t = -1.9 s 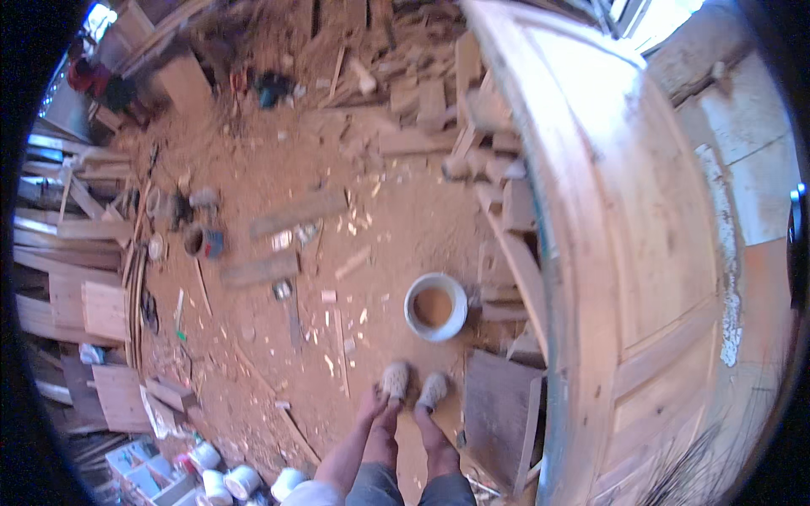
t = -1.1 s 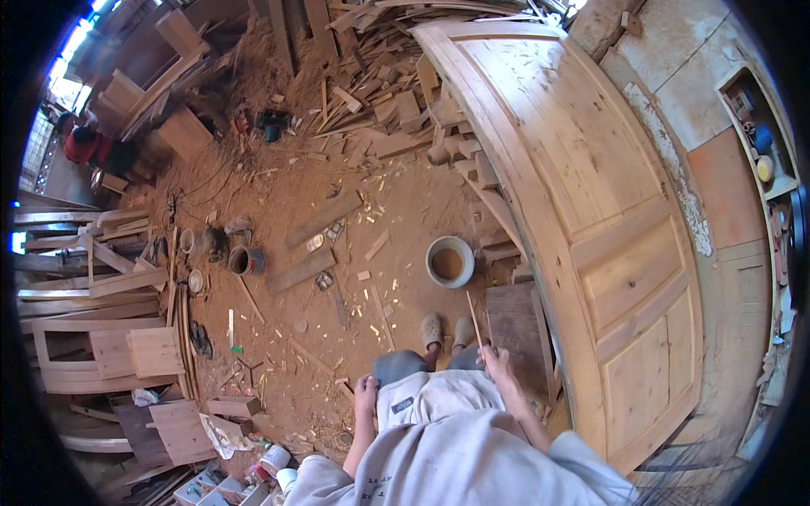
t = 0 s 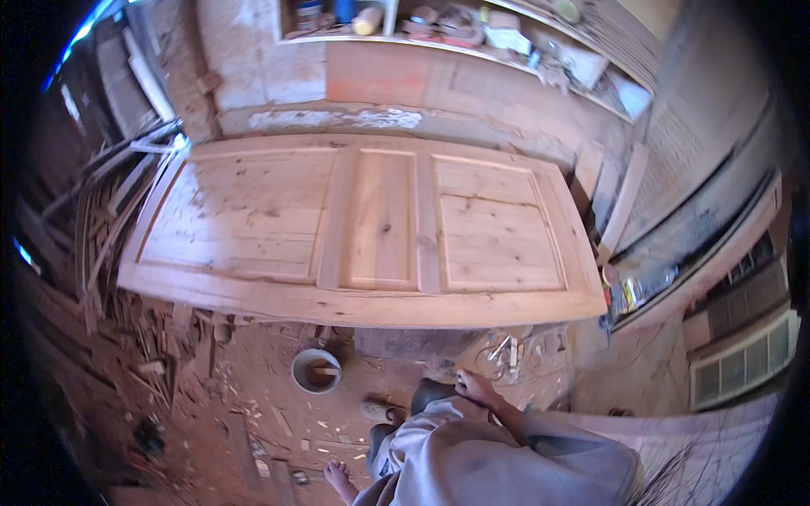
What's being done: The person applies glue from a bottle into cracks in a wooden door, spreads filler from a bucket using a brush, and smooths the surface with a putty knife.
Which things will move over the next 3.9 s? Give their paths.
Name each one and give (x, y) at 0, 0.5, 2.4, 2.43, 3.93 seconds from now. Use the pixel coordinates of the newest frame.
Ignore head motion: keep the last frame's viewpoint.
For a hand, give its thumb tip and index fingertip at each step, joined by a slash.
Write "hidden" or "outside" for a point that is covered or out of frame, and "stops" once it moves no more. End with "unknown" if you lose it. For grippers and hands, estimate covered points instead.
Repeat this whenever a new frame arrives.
metal putty knife: (459, 378) (525, 340) (509, 157) (505, 172) (481, 250)
left hand: (328, 458)/(329, 455) (338, 433)/(337, 432) (406, 392)/(405, 394) (410, 389)/(409, 391) (379, 369)/(375, 371)
right hand: (458, 385)/(464, 378) (519, 345)/(521, 345) (508, 162)/(510, 166) (507, 177)/(509, 178) (490, 264)/(493, 263)

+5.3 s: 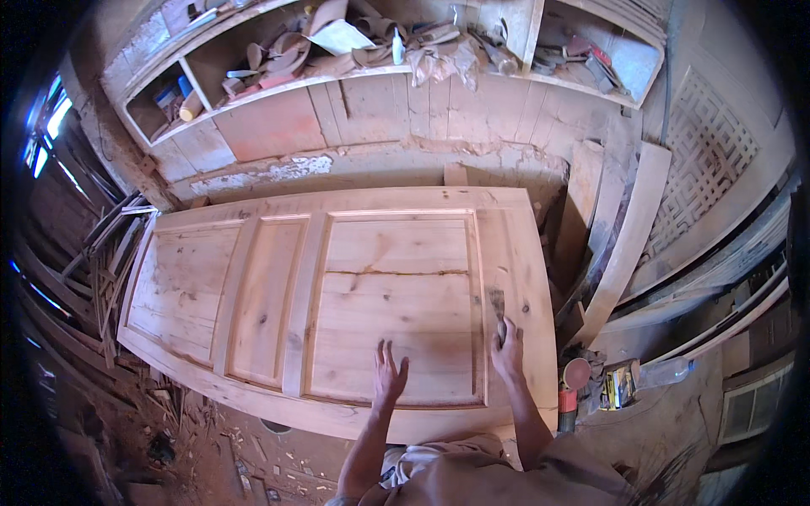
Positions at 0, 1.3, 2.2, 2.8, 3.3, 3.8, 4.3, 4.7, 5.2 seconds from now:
metal putty knife: (499, 312) (498, 197) (480, 221) (474, 224) (455, 223) (477, 229) (439, 283) (442, 277) (442, 277)
small white glue bottle: (397, 48) (397, 48) (397, 48) (397, 48) (397, 48) (397, 48) (397, 48) (397, 48) (416, 47)
left hand: (406, 360)/(388, 343) (390, 350)/(373, 337) (390, 352)/(372, 341) (390, 354)/(371, 342) (393, 355)/(373, 343) (391, 353)/(374, 342) (391, 354)/(377, 343) (395, 347)/(385, 336) (353, 357)/(351, 352)
right hand: (497, 335)/(508, 318) (500, 205)/(501, 200) (482, 225)/(484, 217) (475, 226)/(477, 220) (455, 226)/(458, 220) (472, 245)/(481, 238) (439, 302)/(448, 285) (440, 215)/(446, 199) (411, 54)/(426, 53)

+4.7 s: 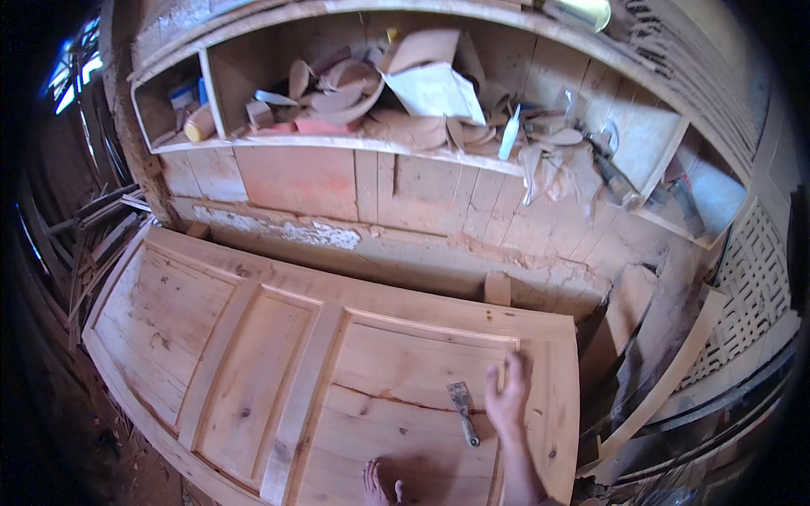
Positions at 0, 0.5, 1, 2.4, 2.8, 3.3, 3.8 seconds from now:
small white glue bottle: (510, 134) (512, 133) (459, 311) (371, 305) (368, 304) (372, 302) (385, 303)
left hand: (393, 481)/(381, 467) (342, 485)/(340, 479) (355, 444)/(335, 424) (354, 448)/(328, 427) stops
right hand: (487, 366)/(500, 348) (498, 141)/(514, 144) (453, 320)/(451, 312) (367, 303)/(374, 305) (364, 302)/(372, 304) (365, 301)/(375, 303) (379, 301)/(388, 302)

